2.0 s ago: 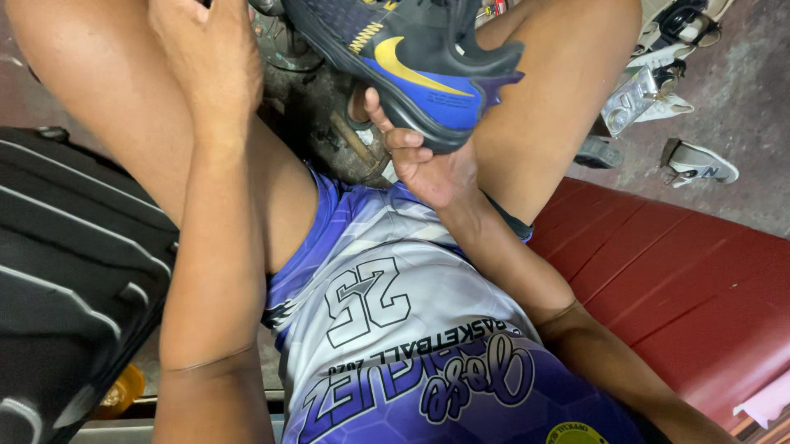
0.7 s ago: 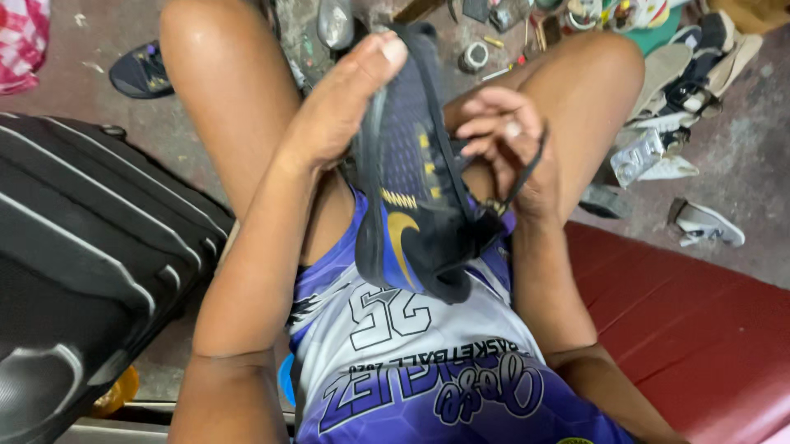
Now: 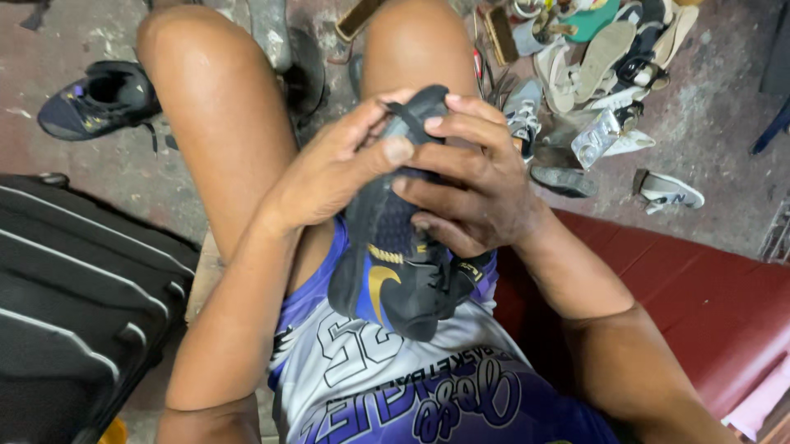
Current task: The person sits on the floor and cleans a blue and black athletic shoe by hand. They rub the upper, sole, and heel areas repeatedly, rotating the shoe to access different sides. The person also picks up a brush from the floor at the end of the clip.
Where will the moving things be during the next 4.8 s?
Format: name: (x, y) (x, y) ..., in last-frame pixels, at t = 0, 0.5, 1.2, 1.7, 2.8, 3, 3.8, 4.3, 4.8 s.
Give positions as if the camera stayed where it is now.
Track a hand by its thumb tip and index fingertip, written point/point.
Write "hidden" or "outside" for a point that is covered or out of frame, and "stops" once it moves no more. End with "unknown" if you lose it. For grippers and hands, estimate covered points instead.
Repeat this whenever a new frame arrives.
black and blue sneaker with gold swoosh: (401, 228) (402, 206) (412, 214) (392, 216) (400, 215) (410, 214) (416, 222) (411, 219) (411, 217)
left hand: (400, 141)/(421, 97) (369, 133)/(410, 92) (402, 81)/(386, 125) (395, 86)/(377, 108) (379, 138)/(394, 99) (384, 133)/(389, 96) (394, 124)/(384, 111) (409, 134)/(392, 127) (416, 129)/(394, 129)
right hand: (412, 216)/(400, 190) (419, 154)/(438, 100) (402, 171)/(431, 92) (392, 166)/(422, 111) (435, 205)/(432, 163) (456, 197)/(447, 151) (452, 212)/(434, 190) (428, 199)/(433, 169) (418, 179)/(414, 149)

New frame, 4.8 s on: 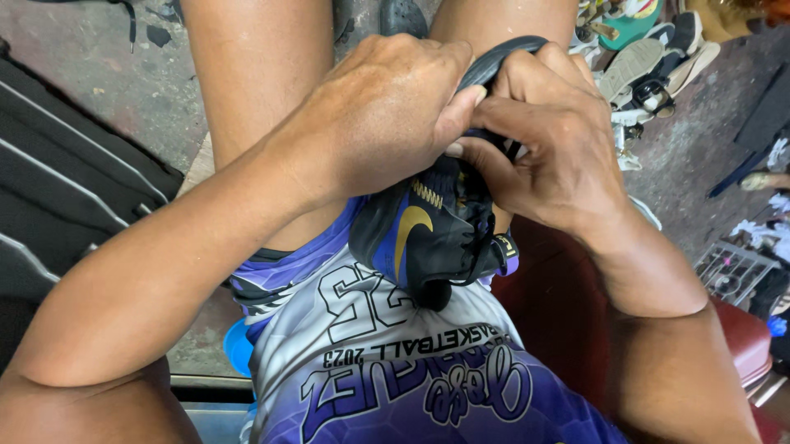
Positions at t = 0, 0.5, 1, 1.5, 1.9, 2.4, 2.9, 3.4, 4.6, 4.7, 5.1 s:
black and blue sneaker with gold swoosh: (438, 195) (443, 194) (449, 190) (461, 189) (467, 191) (471, 190) (467, 188) (466, 183) (470, 211) (470, 214) (473, 219)
left hand: (477, 95)/(447, 89) (449, 153)/(465, 97) (428, 147)/(449, 85) (447, 180)/(452, 91) (454, 181)/(455, 95) (459, 181)/(452, 94) (468, 142)/(460, 76) (467, 140)/(460, 77) (505, 173)/(510, 91) (496, 177)/(506, 98) (517, 149)/(504, 114)
right hand: (455, 154)/(463, 118) (475, 166)/(486, 134) (469, 155)/(488, 133) (469, 152)/(492, 129) (465, 155)/(498, 116) (480, 131)/(524, 110) (476, 141)/(543, 118) (647, 155)/(661, 111) (552, 134)/(566, 49) (540, 142)/(568, 55) (529, 157)/(557, 81)

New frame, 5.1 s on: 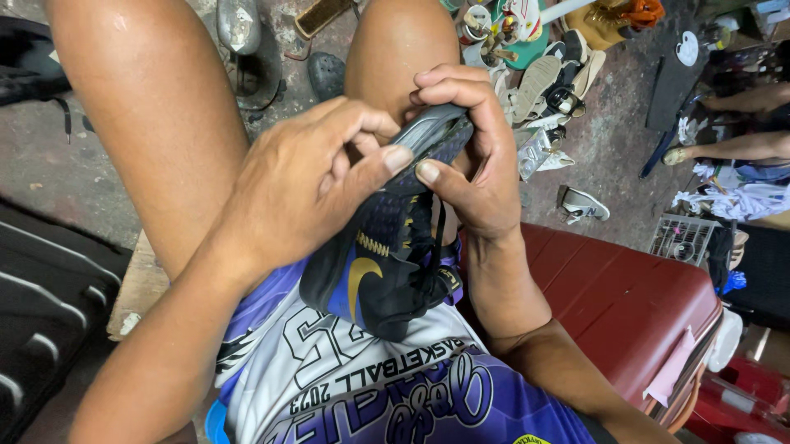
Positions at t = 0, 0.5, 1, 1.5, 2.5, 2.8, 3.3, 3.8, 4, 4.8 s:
black and blue sneaker with gold swoosh: (389, 232) (389, 231) (382, 230) (387, 229) (363, 201) (365, 200) (368, 204) (371, 210) (375, 208) (379, 207)
left hand: (404, 164)/(387, 137) (407, 141)/(383, 127) (397, 148)/(377, 126) (401, 183)/(363, 137) (361, 119)/(341, 84) (371, 125)/(347, 68) (347, 99)/(336, 94) (347, 84)/(334, 111) (347, 86)/(337, 110) (355, 94)/(348, 106)
right hand: (422, 168)/(428, 101) (410, 151)/(419, 104) (403, 155)/(404, 92) (437, 139)/(425, 48) (388, 118)/(382, 67) (362, 126)/(370, 69) (376, 130)/(385, 95) (364, 148)/(390, 123) (369, 149)/(390, 136) (366, 119)/(390, 102)

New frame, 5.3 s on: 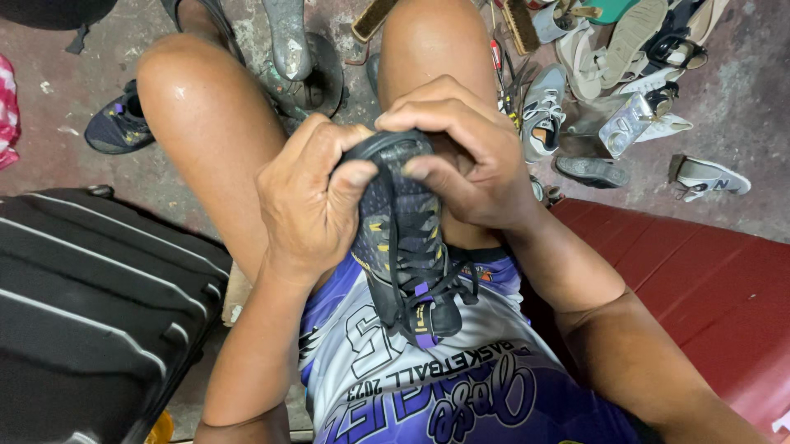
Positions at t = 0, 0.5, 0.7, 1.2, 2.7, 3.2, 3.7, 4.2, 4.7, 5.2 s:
black and blue sneaker with gold swoosh: (401, 241) (411, 235) (412, 237) (413, 239) (398, 213) (395, 219) (392, 238) (398, 237) (386, 242) (382, 231)
left hand: (374, 153)/(367, 136) (386, 119)/(365, 133) (381, 102)/(354, 144) (395, 98)/(368, 138) (167, 261)/(192, 246) (347, 138)/(356, 112) (382, 134)/(386, 119) (392, 134)/(379, 126) (385, 178)/(375, 129) (361, 165)/(347, 107)
right hand: (401, 161)/(397, 118) (392, 182)/(415, 134) (398, 186)/(403, 135) (393, 178)/(413, 146) (404, 144)/(410, 129) (394, 165)/(405, 137) (398, 201)/(418, 148) (409, 162)/(448, 149) (388, 171)/(448, 119) (398, 140)/(418, 108)

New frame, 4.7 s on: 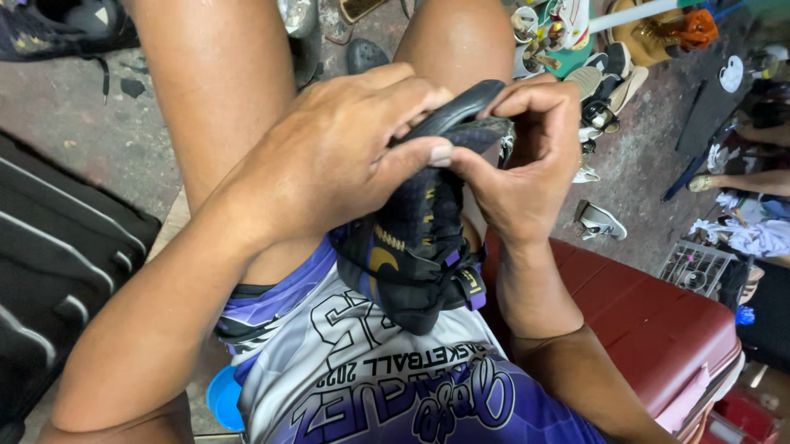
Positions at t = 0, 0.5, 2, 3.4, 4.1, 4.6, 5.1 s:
black and blue sneaker with gold swoosh: (417, 216) (421, 202) (421, 207) (431, 203) (444, 198) (444, 197) (443, 210)
left hand: (442, 149)/(441, 99) (434, 127)/(436, 65) (420, 99)/(431, 73) (430, 115)/(432, 86) (438, 106)/(427, 91) (453, 124)/(439, 81) (451, 113)/(452, 90)
right hand: (434, 146)/(499, 109) (442, 119)/(476, 92) (440, 157)/(467, 151) (459, 86)/(462, 96) (487, 114)/(468, 92) (457, 110)/(465, 82) (452, 116)/(474, 86)

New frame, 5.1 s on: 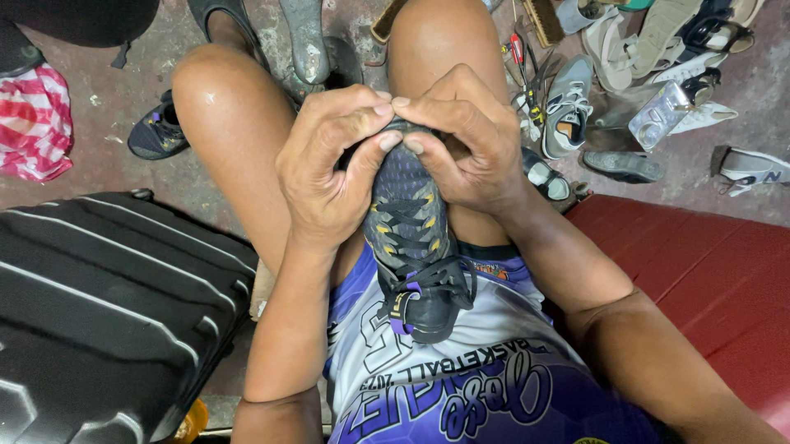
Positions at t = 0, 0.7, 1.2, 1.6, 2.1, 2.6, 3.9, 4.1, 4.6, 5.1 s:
black and blue sneaker with gold swoosh: (410, 228) (399, 239) (393, 239) (396, 237) (364, 207) (392, 233) (435, 141) (419, 128) (414, 113) (439, 80)
left hand: (396, 132)/(380, 115) (368, 139)/(352, 125) (356, 146)/(344, 120) (351, 124)/(341, 119) (270, 93)/(272, 88) (347, 158)/(338, 116) (295, 98)/(333, 87) (276, 102)/(315, 91) (264, 91)/(318, 80) (302, 127)/(336, 102)
right hand: (403, 131)/(404, 101) (385, 138)/(384, 108) (390, 134)/(393, 99) (387, 126)/(380, 111) (428, 193)/(358, 210) (441, 226)/(388, 209) (445, 149)/(400, 166) (452, 143)/(410, 162) (462, 129)/(416, 148) (532, 108)/(468, 80)

